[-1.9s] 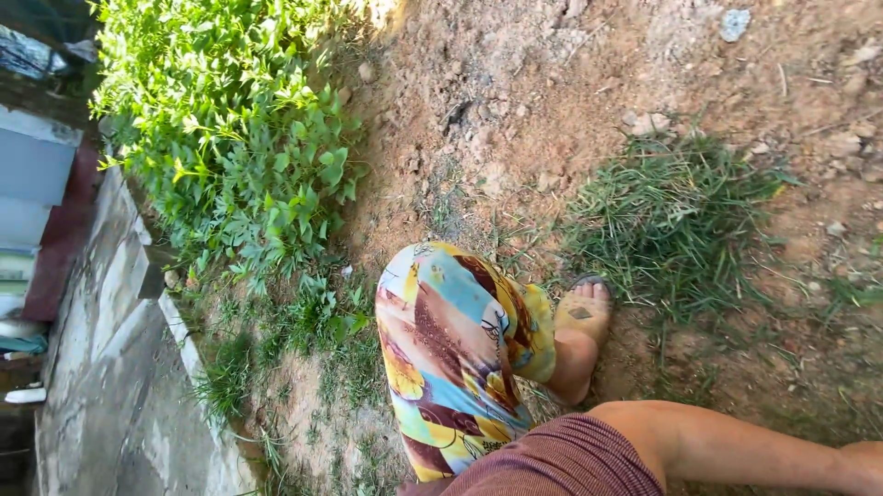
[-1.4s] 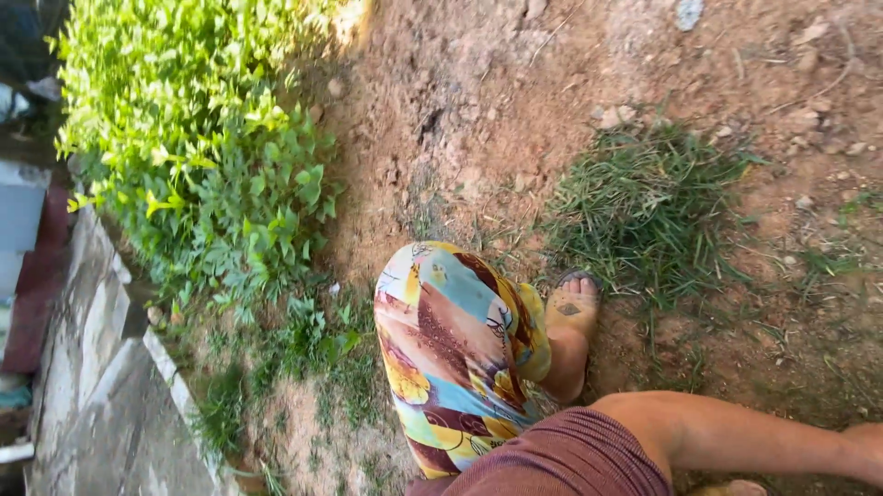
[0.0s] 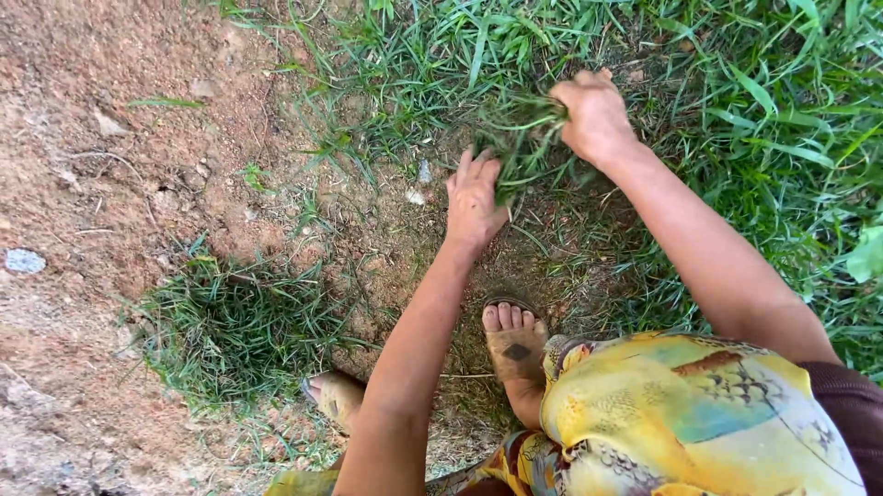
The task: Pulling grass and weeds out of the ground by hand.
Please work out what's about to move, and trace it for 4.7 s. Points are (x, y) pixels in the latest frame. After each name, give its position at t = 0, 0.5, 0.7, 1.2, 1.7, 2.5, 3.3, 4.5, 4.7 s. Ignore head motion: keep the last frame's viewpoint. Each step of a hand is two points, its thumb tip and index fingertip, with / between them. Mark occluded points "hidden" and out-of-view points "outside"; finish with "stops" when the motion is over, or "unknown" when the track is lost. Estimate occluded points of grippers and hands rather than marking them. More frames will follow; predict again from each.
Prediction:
handful of long leafy grass: (531, 127) (574, 78) (528, 116) (609, 40) (529, 106) (562, 83) (547, 80) (557, 59) (516, 117)
left hand: (508, 200)/(498, 166) (491, 209)/(490, 171) stops
right hand: (563, 116)/(555, 106) (569, 78)/(576, 78) (566, 114)/(555, 96) (580, 54)/(588, 51) (568, 112)/(557, 100) (569, 96)/(566, 89) (578, 98)/(568, 78) (555, 78)/(554, 60) (558, 114)/(545, 94)

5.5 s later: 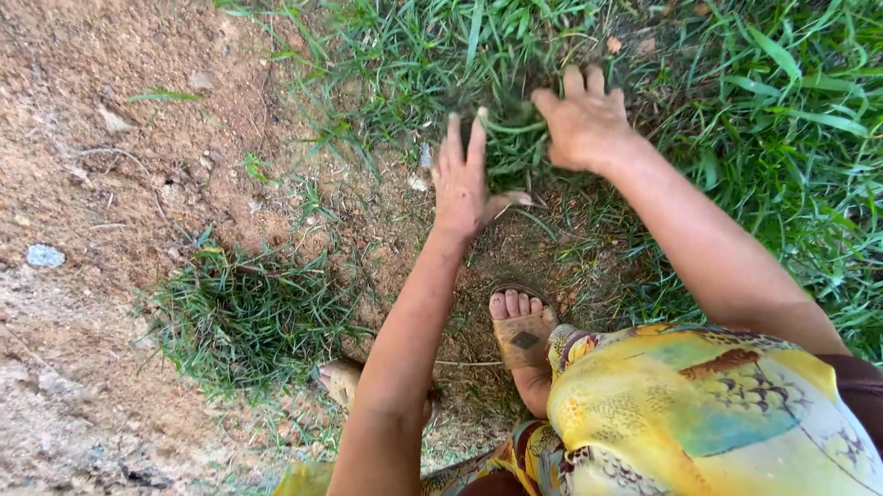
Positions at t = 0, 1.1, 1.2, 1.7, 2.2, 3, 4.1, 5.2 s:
small dark clump of grass: (502, 163) (243, 349) hidden hidden hidden hidden hidden hidden
bunch of thin grass blades: hidden hidden hidden (407, 83) (403, 108) (407, 112) (378, 117) (386, 124)
left hand: (523, 194)/(478, 118) (261, 331)/(250, 270) (284, 253)/(268, 224) (396, 135)/(402, 128) (402, 130)/(403, 124) (401, 138)/(406, 124) (382, 127)/(386, 125) (389, 151)/(383, 144)
right hand: (559, 146)/(540, 105) (485, 175)/(491, 162) (506, 153)/(512, 134) (470, 135)/(477, 114) (445, 156)/(453, 143) stops

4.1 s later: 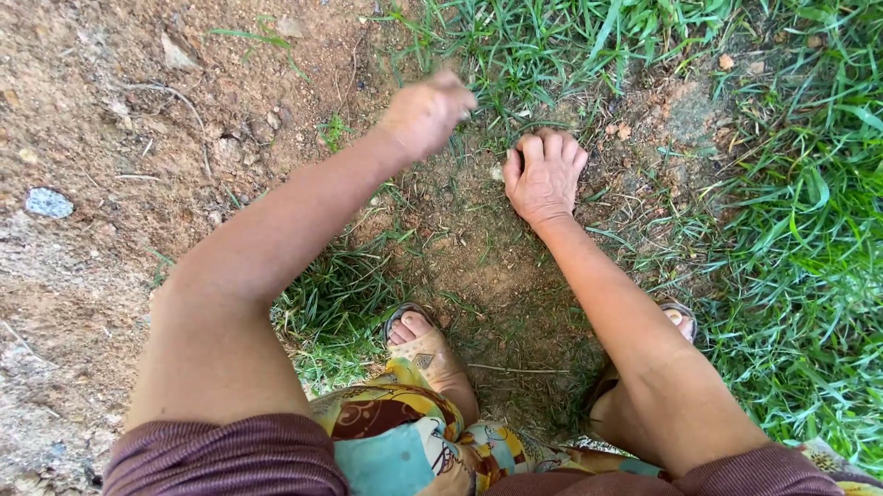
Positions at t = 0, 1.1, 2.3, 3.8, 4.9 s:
bunch of thin grass blades: (458, 105) (455, 116) (444, 98) (426, 136) (404, 240)
left hand: (460, 115)/(461, 115) (451, 143)/(442, 136) (441, 99)/(437, 92) (405, 115)/(406, 90) (404, 206)/(402, 161)

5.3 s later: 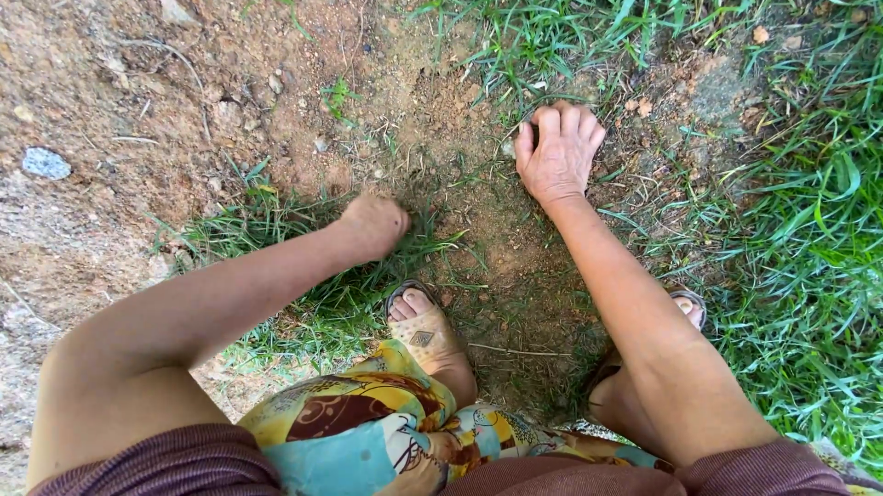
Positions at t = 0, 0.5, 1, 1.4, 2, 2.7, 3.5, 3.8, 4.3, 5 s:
left hand: (386, 236)/(389, 222) (381, 149)/(380, 120) (377, 144)/(365, 120) (438, 170)/(446, 150) (435, 101)/(455, 31) (432, 95)/(459, 28) (443, 94)/(461, 27) (436, 104)/(464, 27) (428, 100)/(463, 27) (435, 117)/(466, 29)
right hand: (522, 126)/(537, 117) (525, 126)/(540, 117) (525, 125)/(539, 116) (527, 124)/(541, 115) (447, 195)/(451, 163) (533, 94)/(529, 77) (495, 142)/(531, 122) (513, 130)/(532, 134) (518, 184)/(534, 169) (573, 139)/(580, 132)

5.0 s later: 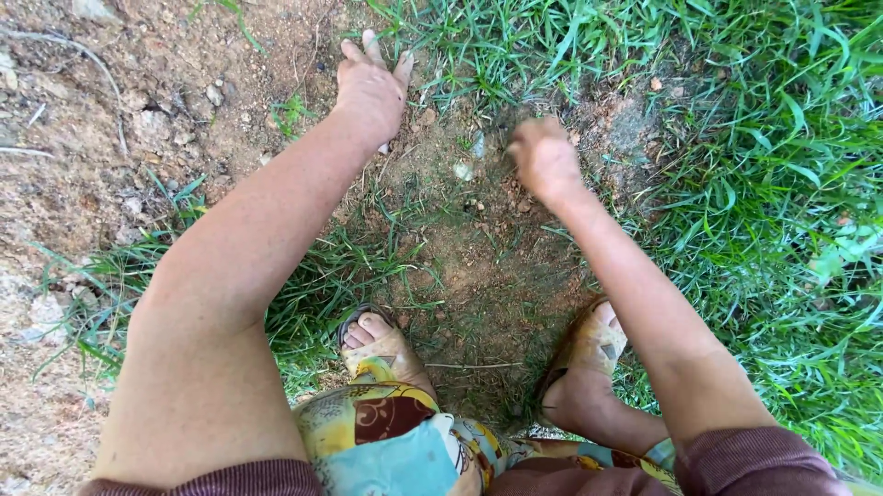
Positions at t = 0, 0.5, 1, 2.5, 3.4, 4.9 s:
small tuft of green grass: (513, 85) (509, 96) (490, 82) (449, 168) (484, 103) (468, 149)
left hand: (375, 130)/(407, 50) (376, 112)/(406, 52) (367, 108)/(403, 52) (358, 107)/(396, 46) stops
right hand: (505, 158)/(510, 151) (511, 117)/(517, 89) (490, 95)/(503, 85) (455, 160)/(452, 163) (473, 116)/(485, 101) (472, 160)/(482, 155)

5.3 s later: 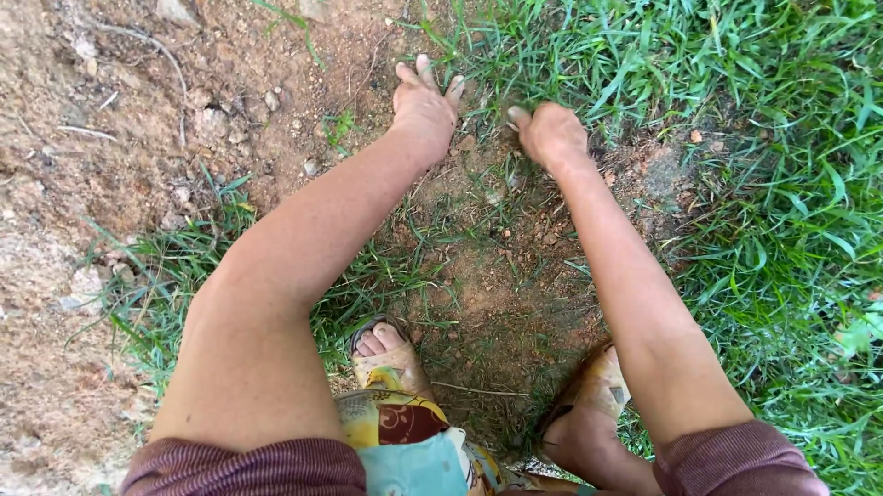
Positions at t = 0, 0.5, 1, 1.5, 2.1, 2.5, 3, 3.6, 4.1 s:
small tuft of green grass: (519, 124) (492, 168) (537, 138) hidden hidden hidden hidden hidden hidden
right hand: (509, 113)/(538, 131) (494, 162)/(500, 174) (515, 146)/(543, 144) (534, 129)/(555, 144) (515, 130)/(525, 143) (478, 169)/(509, 133) (455, 175)/(473, 141) (485, 214)/(493, 193) (533, 208)/(536, 212)

